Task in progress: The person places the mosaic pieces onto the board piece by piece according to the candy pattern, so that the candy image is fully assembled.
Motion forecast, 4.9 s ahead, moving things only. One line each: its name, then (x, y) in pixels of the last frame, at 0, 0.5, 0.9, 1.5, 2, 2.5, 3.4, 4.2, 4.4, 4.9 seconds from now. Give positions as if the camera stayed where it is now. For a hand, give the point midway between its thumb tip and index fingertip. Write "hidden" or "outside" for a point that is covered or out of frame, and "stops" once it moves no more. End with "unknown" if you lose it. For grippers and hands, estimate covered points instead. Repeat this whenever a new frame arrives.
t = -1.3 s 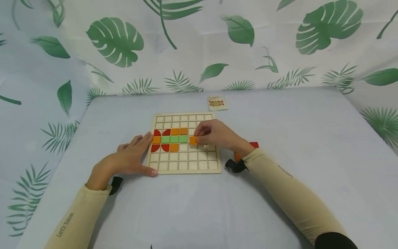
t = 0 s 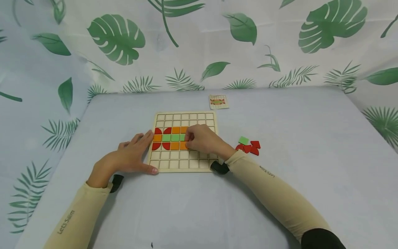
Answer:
red quarter-circle tile: (240, 147) (240, 147) (240, 147) (240, 147) (240, 147) (240, 147) (240, 147) (235, 144) (232, 143) (226, 133)
right hand: (194, 144) (194, 145) (207, 136) (234, 129) (242, 136) (249, 139) (248, 139) (241, 141) (239, 143) (233, 133)

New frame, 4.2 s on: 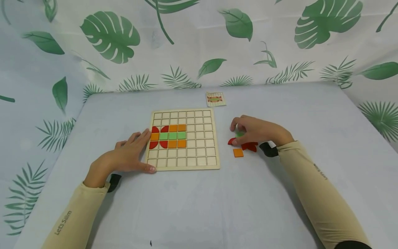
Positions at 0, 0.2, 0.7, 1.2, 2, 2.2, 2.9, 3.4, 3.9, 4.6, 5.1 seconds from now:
red quarter-circle tile: (232, 142) (229, 140) (223, 131) (205, 126) (190, 127) stops
red quarter-circle tile: (245, 147) (245, 147) (245, 147) (245, 147) (245, 147) (245, 147) (245, 147) (245, 147) (238, 144) (228, 141) (228, 141)
right hand: (238, 138) (237, 140) (230, 130) (215, 125) (200, 127) (200, 127) (210, 128) (242, 132) (238, 138) (235, 141) (242, 138)

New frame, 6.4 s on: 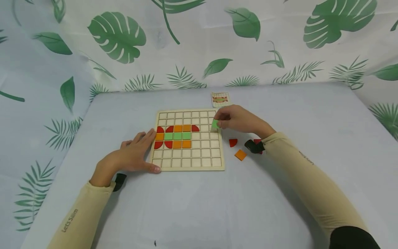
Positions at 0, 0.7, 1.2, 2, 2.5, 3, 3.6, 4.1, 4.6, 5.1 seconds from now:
green square tile: (215, 124) (197, 134) stops
right hand: (223, 124) (205, 132) (204, 133) (207, 132) (221, 133) (234, 134) (237, 139) (239, 142) (239, 142) (234, 136)

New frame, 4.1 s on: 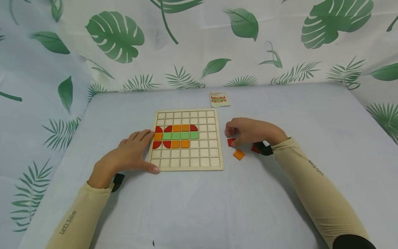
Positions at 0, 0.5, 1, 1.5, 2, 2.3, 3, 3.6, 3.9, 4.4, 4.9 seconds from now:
red quarter-circle tile: (231, 142) (230, 141) (225, 137) (211, 138) (195, 140) (194, 142) stops
red quarter-circle tile: (256, 141) (256, 141) (256, 141) (256, 141) (256, 141) (256, 141) (256, 141) (256, 141) (256, 141) (258, 143) (244, 130)
right hand: (238, 142) (237, 142) (232, 136) (218, 137) (205, 138) (202, 141) (202, 142) (216, 135) (238, 132) (263, 138) (251, 132)

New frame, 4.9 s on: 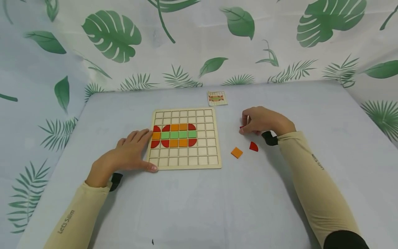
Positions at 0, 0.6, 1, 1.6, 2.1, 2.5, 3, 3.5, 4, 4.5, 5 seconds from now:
red quarter-circle tile: (241, 129) (236, 122) (223, 120) (202, 125) stops
right hand: (249, 130) (243, 122) (230, 120) (209, 123) (206, 125) (207, 125) (208, 125) (209, 127) (219, 130) (231, 135) (234, 145)

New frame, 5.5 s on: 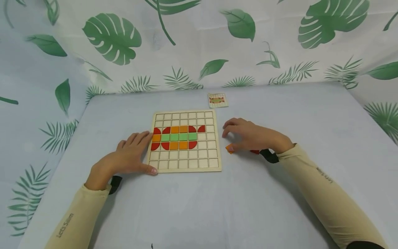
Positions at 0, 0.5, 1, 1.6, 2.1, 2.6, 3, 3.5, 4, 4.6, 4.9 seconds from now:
orange square tile: (230, 149) (230, 144) (229, 142) (226, 134) (219, 133) (208, 129) (203, 129) (202, 134) stops
right hand: (233, 144) (237, 145) (237, 140) (235, 133) (228, 131) (217, 127) (212, 127) (211, 131) stops

